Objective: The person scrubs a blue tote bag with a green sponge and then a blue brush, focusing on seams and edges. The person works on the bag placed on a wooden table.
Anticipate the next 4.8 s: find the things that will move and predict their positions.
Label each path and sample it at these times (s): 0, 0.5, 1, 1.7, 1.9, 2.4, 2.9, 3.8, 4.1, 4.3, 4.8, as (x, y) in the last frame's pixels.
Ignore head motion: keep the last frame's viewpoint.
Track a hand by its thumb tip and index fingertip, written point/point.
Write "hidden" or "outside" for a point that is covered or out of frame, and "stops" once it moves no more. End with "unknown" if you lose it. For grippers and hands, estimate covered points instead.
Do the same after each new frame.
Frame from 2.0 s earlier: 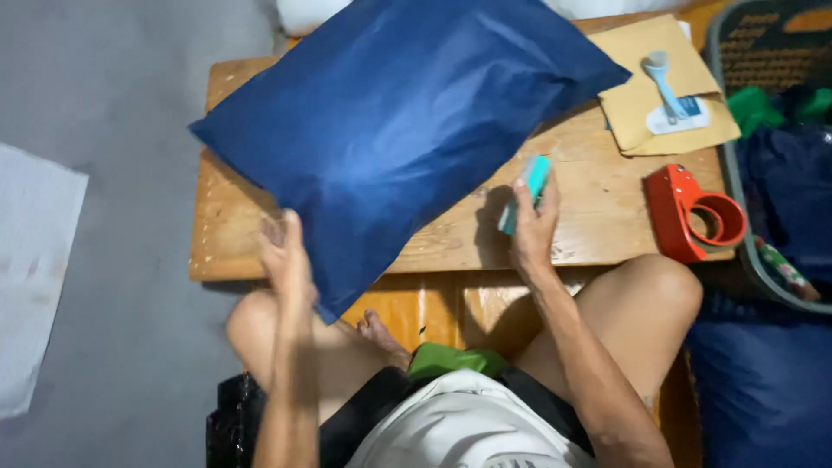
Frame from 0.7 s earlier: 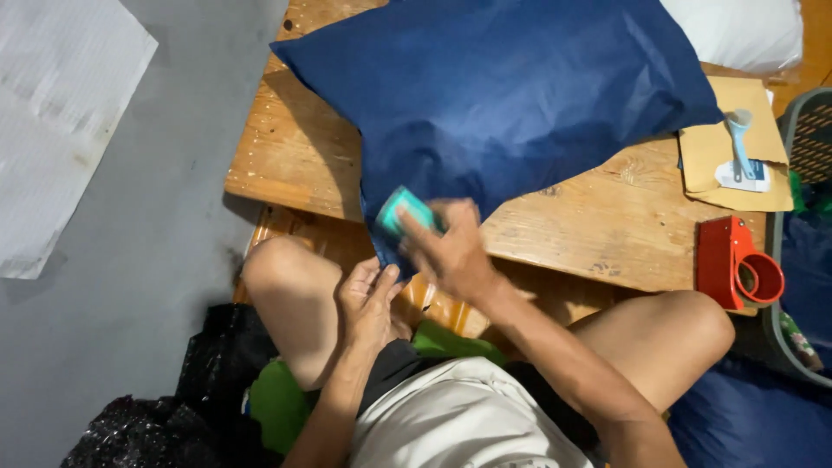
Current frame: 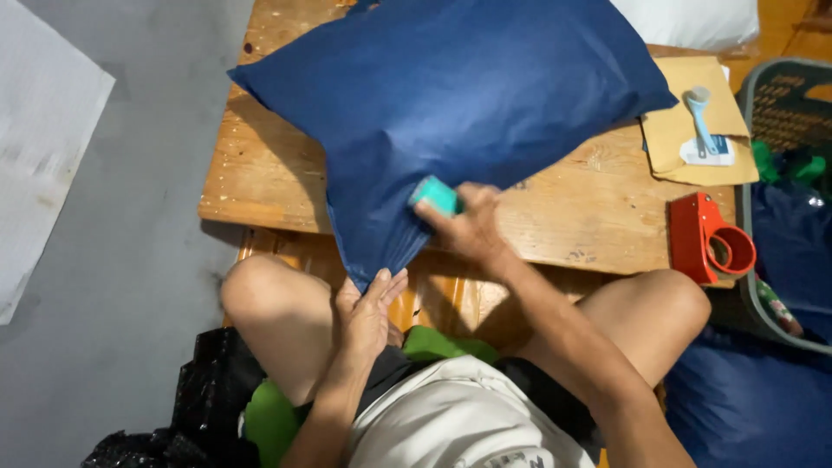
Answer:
navy blue stuffed tote bag: (449, 91) (448, 84) (451, 93) (458, 104) (462, 102) (460, 105) (467, 111) (470, 109) (469, 112) (468, 110) (461, 105)
teal scrub brush: (439, 199) (375, 246) (379, 244) (383, 195) (399, 124) (356, 223) (344, 227) (347, 148) (310, 199) (310, 143) (314, 110)
left hand: (392, 270)/(380, 262) (370, 260)/(364, 261) (377, 246)/(375, 243) (412, 273)/(406, 280) (418, 272)/(417, 279) (357, 236)/(355, 229) (393, 261)/(386, 255) (352, 236)/(351, 233) (316, 228)/(316, 232) (321, 231)/(320, 232) (307, 220)/(312, 225)
right hand: (429, 219)/(420, 211) (384, 288)/(359, 252) (378, 266)/(359, 245) (388, 209)/(369, 201) (395, 149)/(381, 112) (359, 245)/(342, 224) (348, 240)/(328, 225) (343, 173)/(324, 142) (310, 220)/(287, 203) (308, 171)/(284, 139) (314, 141)/(290, 104)

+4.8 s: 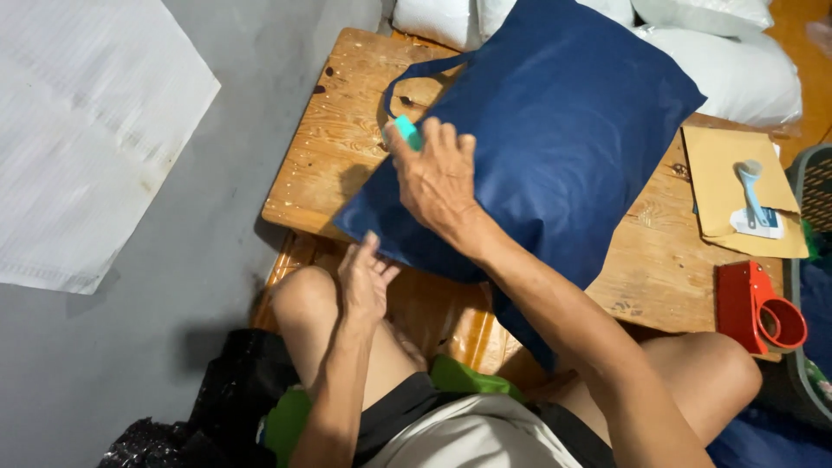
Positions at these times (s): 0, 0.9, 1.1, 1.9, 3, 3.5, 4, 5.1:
navy blue stuffed tote bag: (536, 149) (534, 154) (531, 156) (528, 154) (520, 158) (519, 156) (521, 158) (512, 170)
teal scrub brush: (408, 137) (359, 211) (328, 239) (490, 148) (429, 245) (481, 224) (463, 263) (504, 295)
left hand: (372, 235)/(374, 241) (312, 249)/(353, 225) (319, 235)/(351, 212) (361, 218)/(389, 212) (402, 261)/(402, 250) (418, 254)/(420, 251) (430, 267)/(426, 254) (460, 293)/(465, 289)
right hand: (401, 164)/(389, 129) (350, 232)/(346, 206) (314, 263)/(311, 239) (477, 169)/(474, 133) (426, 263)/(423, 233) (477, 251)/(478, 208) (464, 282)/(466, 253) (506, 314)/(505, 284)

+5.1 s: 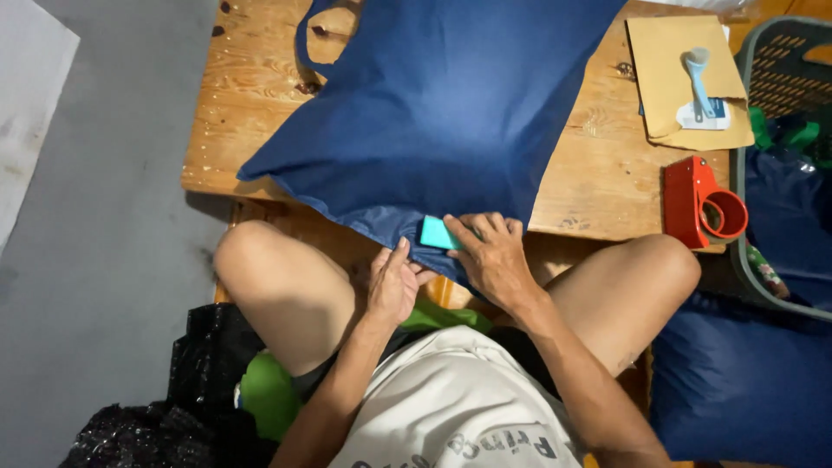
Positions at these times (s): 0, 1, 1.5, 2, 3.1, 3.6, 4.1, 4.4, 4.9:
navy blue stuffed tote bag: (442, 97) (452, 86) (438, 93) (439, 91) (427, 103) (424, 110) (427, 111) (419, 114) (411, 104)
teal scrub brush: (445, 234) (484, 247) (570, 56) (551, 100) (379, 161) outside (356, 85) outside outside
left hand: (406, 238)/(412, 234) (446, 243)/(440, 250) (376, 247)/(384, 250) (377, 243)/(388, 236) (364, 223)/(358, 225) (364, 223)/(320, 241) (324, 162)/(307, 157) (328, 173)/(276, 165) (466, 183)/(451, 110)
right hand: (450, 253)/(444, 223) (486, 269)/(492, 226) (560, 75)/(582, 69) (536, 127)/(542, 83) (382, 175)/(359, 162) outside (355, 100)/(336, 86) outside (404, 21)/outside

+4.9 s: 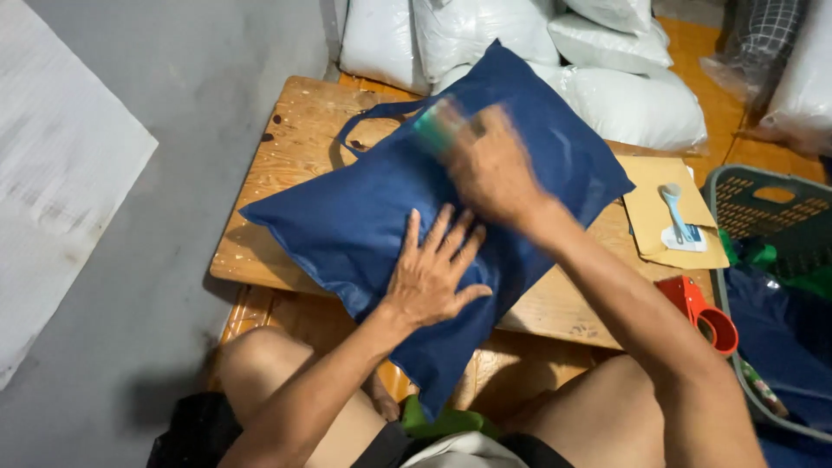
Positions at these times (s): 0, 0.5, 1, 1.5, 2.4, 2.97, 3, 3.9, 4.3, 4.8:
navy blue stuffed tote bag: (449, 221) (445, 216) (451, 212) (459, 211) stops
teal scrub brush: (443, 126) (519, 92) (451, 105) (346, 180) (431, 121) (338, 203) (348, 190) (360, 184) (417, 139) (414, 180)
left hand: (494, 291)/(484, 229) (486, 303)/(477, 247) (491, 309)/(483, 257) (491, 315)/(485, 265) (495, 314)/(486, 266) (497, 313)/(488, 268) (497, 313)/(488, 268) (494, 315)/(480, 285) (493, 315)/(486, 266) (485, 322)/(487, 292)
right hand: (447, 157)/(447, 140) (513, 108)/(504, 89) (452, 120)/(453, 107) (352, 188)/(357, 188) (438, 150)/(410, 119) (359, 200)/(343, 197) (366, 196)/(354, 192) (365, 198)/(373, 193) (424, 160)/(403, 142) (412, 202)/(399, 178)

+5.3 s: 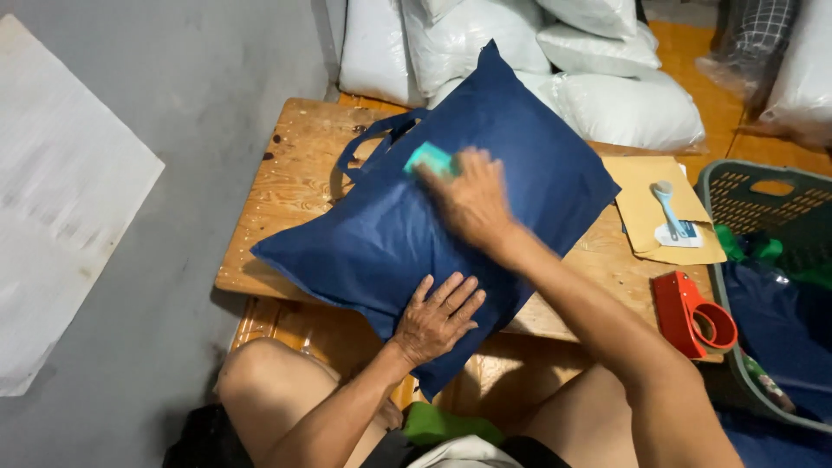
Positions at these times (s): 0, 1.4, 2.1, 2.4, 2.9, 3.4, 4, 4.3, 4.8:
navy blue stuffed tote bag: (449, 218) (450, 215) (446, 216) (448, 213) (449, 216) (459, 212) (466, 208) (465, 205) (452, 205)
teal scrub brush: (432, 162) (454, 285) (450, 312) (506, 228) (518, 251) (568, 188) (550, 217) (587, 201) (486, 206)
left hand: (476, 320)/(486, 294) (411, 239)/(390, 196) (426, 234)/(386, 184) (425, 227)/(382, 178) (482, 323)/(479, 309) (458, 320)/(459, 324) (446, 301)/(442, 307) (473, 317)/(455, 317) (420, 329)/(405, 329)
right hand: (433, 181)/(418, 167) (458, 306)/(444, 281) (454, 332)/(440, 312) (503, 249)/(506, 218) (514, 277)/(530, 243) (563, 205)/(567, 178) (540, 237)/(543, 212) (579, 216)/(613, 187) (483, 228)/(470, 204)

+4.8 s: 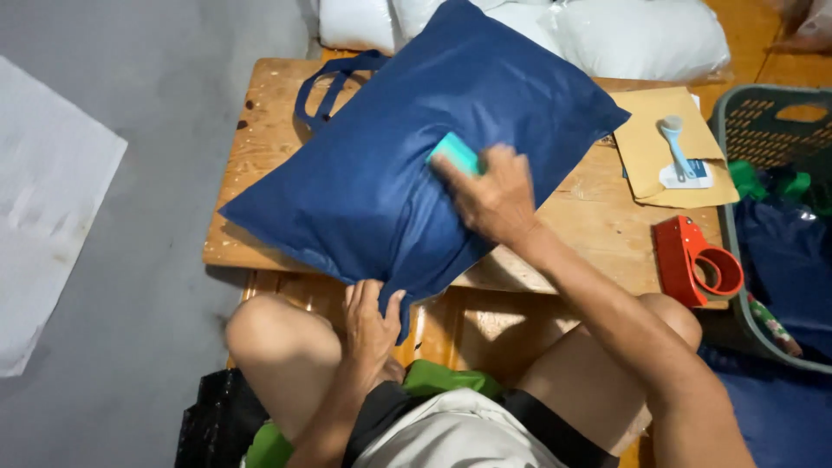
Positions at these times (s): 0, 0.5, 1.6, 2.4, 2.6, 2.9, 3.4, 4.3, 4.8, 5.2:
navy blue stuffed tote bag: (426, 159) (417, 170) (417, 174) (393, 123) (391, 128) (389, 135) (387, 137) (376, 146) (369, 148) (368, 155)
teal scrub brush: (456, 157) (401, 170) (449, 175) (546, 183) (553, 199) (543, 180) (539, 184) (495, 224) (452, 188) (519, 129)
left hand: (400, 291)/(385, 292) (396, 309)/(384, 324) (388, 307)/(380, 316) (257, 185)/(251, 185) (256, 182)/(221, 170) (429, 231)/(431, 234) (449, 225)/(448, 219) (340, 235)/(339, 239) (408, 277)/(407, 285) (410, 285)/(408, 287)
right hand: (456, 182)/(438, 157) (408, 187)/(379, 178) (450, 198)/(431, 182) (543, 179)/(561, 151) (554, 196)/(562, 166) (530, 190)/(569, 151) (524, 196)/(534, 164) (489, 237)/(500, 193) (454, 210)/(432, 187) (516, 145)/(539, 93)

